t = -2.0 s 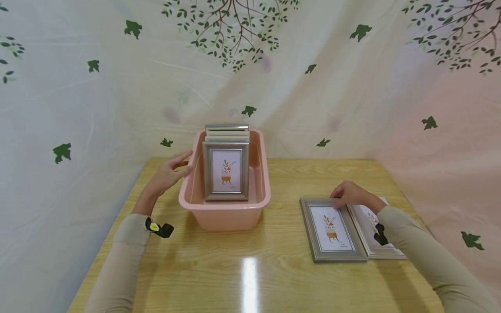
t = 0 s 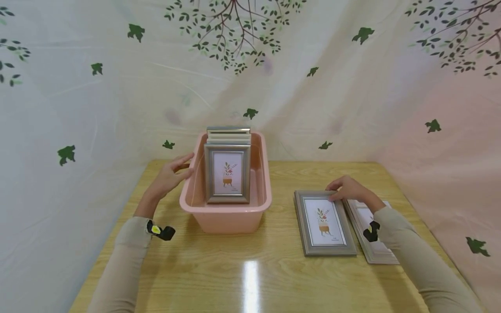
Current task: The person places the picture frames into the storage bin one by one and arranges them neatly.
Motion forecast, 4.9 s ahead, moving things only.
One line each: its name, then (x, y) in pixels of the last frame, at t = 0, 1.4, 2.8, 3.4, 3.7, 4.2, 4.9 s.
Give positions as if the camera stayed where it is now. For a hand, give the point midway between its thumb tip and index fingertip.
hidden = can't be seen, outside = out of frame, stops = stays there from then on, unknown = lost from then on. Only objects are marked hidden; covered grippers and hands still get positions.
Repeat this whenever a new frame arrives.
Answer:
silver picture frame: (324, 223) (323, 222) (312, 204) (313, 184) (312, 168) (305, 150) (293, 132)
right hand: (328, 195) (334, 190) (330, 174) (333, 155) (334, 138) (330, 117) (322, 94)

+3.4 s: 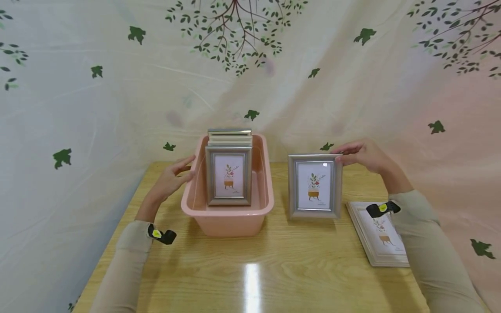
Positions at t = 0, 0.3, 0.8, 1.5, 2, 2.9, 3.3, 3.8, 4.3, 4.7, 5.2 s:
silver picture frame: (315, 186) (314, 170) (307, 152) (295, 134) (270, 135) (243, 147) (242, 154) (241, 162) (239, 171) (239, 176) (239, 180)
right hand: (335, 157) (336, 139) (332, 119) (324, 96) (299, 99) (269, 115) (268, 124) (267, 136) (263, 146) (261, 152) (259, 155)

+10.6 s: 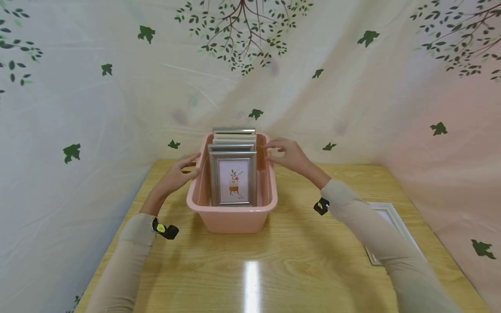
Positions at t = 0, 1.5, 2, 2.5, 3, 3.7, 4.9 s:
white picture frame: (384, 233) (384, 233) (384, 233) (384, 233) (382, 230) (382, 231) (371, 228)
right hand: (266, 153) (372, 192) (384, 201) (384, 205) (383, 205) (382, 207) (374, 198)

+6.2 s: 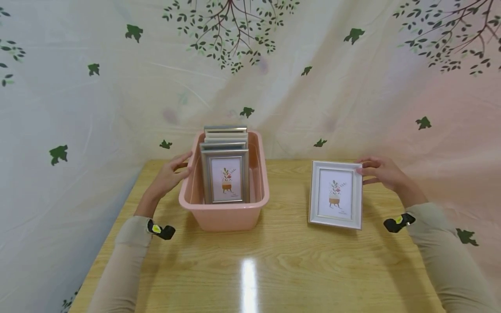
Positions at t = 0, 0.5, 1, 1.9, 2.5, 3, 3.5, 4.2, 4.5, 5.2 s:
white picture frame: (336, 194) (323, 183) (314, 166) (298, 135) (269, 134) (246, 139) (238, 145) (237, 151) (236, 156) (235, 168)
right hand: (356, 168) (347, 157) (340, 140) (331, 107) (301, 105) (277, 112) (266, 117) (263, 125) (262, 130) (257, 143)

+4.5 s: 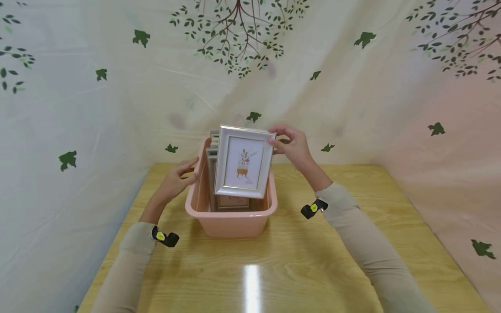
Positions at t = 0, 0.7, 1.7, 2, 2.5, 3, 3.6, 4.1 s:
white picture frame: (243, 163) (242, 174) (241, 183) (241, 187) (239, 187) (234, 189) (235, 195) (235, 194)
right hand: (269, 136) (264, 149) (262, 159) (262, 162) (261, 164) (258, 164) (253, 173) (255, 172)

